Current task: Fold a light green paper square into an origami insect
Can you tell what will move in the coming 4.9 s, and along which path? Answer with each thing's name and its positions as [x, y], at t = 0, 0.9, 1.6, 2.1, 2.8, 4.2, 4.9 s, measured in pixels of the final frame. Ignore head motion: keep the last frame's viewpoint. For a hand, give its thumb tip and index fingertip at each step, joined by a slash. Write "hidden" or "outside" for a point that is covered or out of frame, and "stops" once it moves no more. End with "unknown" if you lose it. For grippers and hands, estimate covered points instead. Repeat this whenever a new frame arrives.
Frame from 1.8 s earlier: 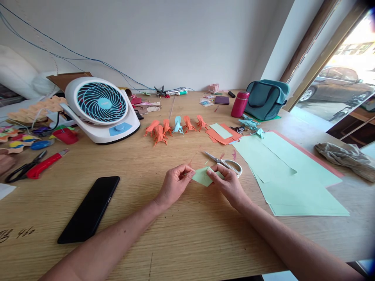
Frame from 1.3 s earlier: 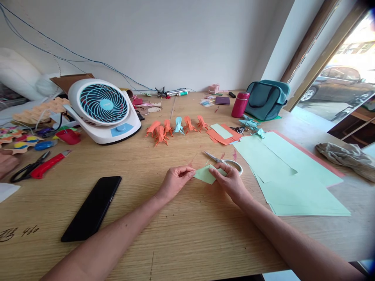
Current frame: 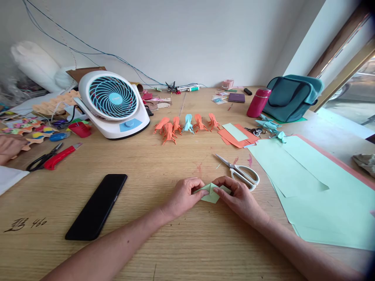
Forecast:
left hand: [208, 192]/[202, 196] [202, 191]/[204, 190] [208, 203]/[215, 206] [211, 203]/[215, 204] [206, 195]/[215, 188] [201, 194]/[206, 197] [203, 199]/[207, 199]
right hand: [214, 189]/[212, 190] [216, 196]/[211, 193] [214, 198]/[213, 201] [215, 195]/[207, 190] [221, 190]/[214, 182] [219, 194]/[216, 196] [223, 198]/[215, 201]

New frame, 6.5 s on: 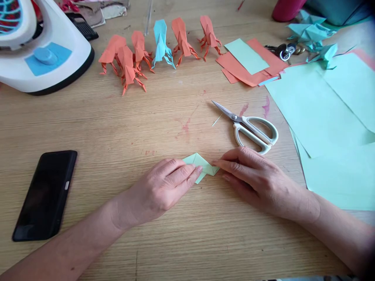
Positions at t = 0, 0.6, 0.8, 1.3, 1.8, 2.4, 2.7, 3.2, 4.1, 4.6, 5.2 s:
left hand: [189, 180]/[203, 171] [191, 180]/[206, 172] [188, 180]/[203, 170] [184, 182]/[193, 173] [185, 178]/[199, 169] [185, 177]/[199, 170] [197, 173]/[201, 170] [202, 170]/[206, 173] [197, 168]/[201, 171] stops
right hand: [228, 175]/[212, 167] [229, 174]/[212, 172] [229, 179]/[209, 175] [230, 183]/[223, 184] [234, 184]/[220, 184] [232, 172]/[220, 175] [222, 172]/[215, 174] [219, 170]/[214, 177] [215, 170]/[214, 175] [215, 169]/[216, 174] [221, 167]/[217, 172]

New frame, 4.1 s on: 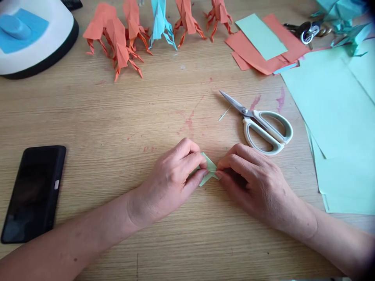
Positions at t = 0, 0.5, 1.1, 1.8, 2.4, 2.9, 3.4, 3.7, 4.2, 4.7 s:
left hand: [201, 168]/[206, 171] [201, 165]/[207, 170] [202, 165]/[205, 169] [206, 166]/[206, 172] [203, 164]/[204, 173] [204, 165]/[201, 173] [205, 166]/[203, 169] [196, 164]/[199, 172] [192, 166]/[208, 159] [198, 164]/[211, 152]
right hand: [222, 170]/[220, 176] [222, 169]/[223, 176] [229, 168]/[225, 174] [233, 180]/[219, 180] [229, 181]/[220, 184] [230, 181]/[220, 179] [232, 184]/[220, 180] [233, 183]/[223, 184] stops

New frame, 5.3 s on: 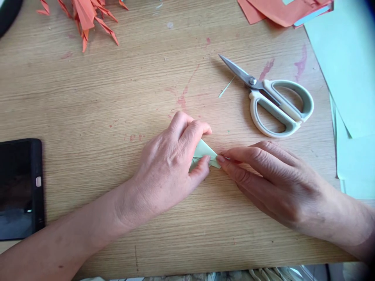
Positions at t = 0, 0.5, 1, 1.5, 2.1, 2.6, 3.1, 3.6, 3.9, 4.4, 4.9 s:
folded light green origami paper: [204, 153] [203, 155] [207, 159] [209, 161] [217, 167] [213, 169] [218, 182] [234, 208] [247, 218] [241, 222] [245, 208]
left hand: [198, 154]/[208, 136] [203, 155]/[209, 137] [195, 149]/[206, 139] [199, 155]/[206, 154] [206, 160]/[209, 167] [215, 168]/[217, 158] [239, 186]/[228, 192] unknown
right hand: [241, 177]/[226, 175] [239, 179]/[223, 173] [243, 168]/[229, 169] [227, 160]/[224, 164] [237, 168]/[230, 169] [222, 181]/[229, 182] [236, 181]/[254, 201] [247, 202]/[263, 227] [249, 207]/[253, 227] [255, 219]/[252, 239] [239, 209]/[255, 231]

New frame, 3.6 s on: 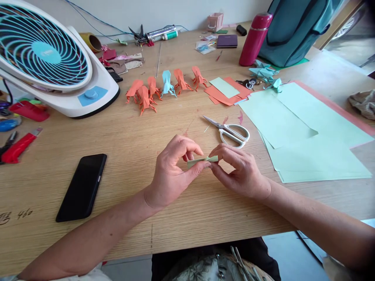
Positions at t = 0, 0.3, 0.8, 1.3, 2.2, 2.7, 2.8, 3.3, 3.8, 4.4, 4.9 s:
left hand: [210, 161]/[204, 159] [204, 162]/[205, 164] [205, 167]/[205, 171] [203, 162]/[203, 166] [206, 161]/[206, 163] [209, 158]/[202, 163] [208, 157]/[202, 161] [210, 160]/[201, 164] [209, 159]/[199, 163] [209, 159]/[198, 166] [210, 161]/[198, 168]
right hand: [210, 163]/[216, 169] [212, 165]/[212, 168] [213, 167]/[211, 171] [208, 165]/[214, 172] [211, 165]/[212, 170] [200, 172]/[213, 171] [201, 170]/[215, 174] [199, 170]/[209, 172] [202, 167]/[205, 168] [205, 168]/[210, 169] [203, 171]/[209, 170]

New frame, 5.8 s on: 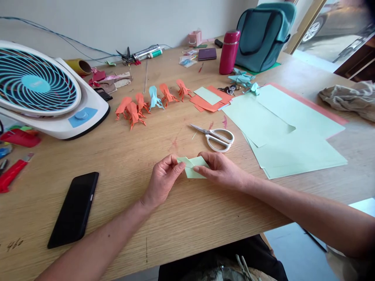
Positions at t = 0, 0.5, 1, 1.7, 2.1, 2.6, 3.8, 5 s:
folded light green origami paper: [194, 166] [197, 169] [198, 174] [198, 174] [198, 174] [197, 173] [192, 174] [192, 175]
left hand: [186, 162]/[179, 171] [190, 167]/[185, 158] [192, 174]/[190, 175] [192, 171]/[193, 173] [190, 172]/[193, 177] [187, 177]/[190, 181] [185, 172]/[185, 176] [186, 172]/[186, 176]
right hand: [192, 171]/[203, 171] [198, 171]/[207, 174] [202, 177]/[212, 177] [203, 171]/[203, 173] [203, 170]/[203, 177] [205, 174]/[207, 182] [195, 173]/[197, 179] [195, 173]/[196, 179]

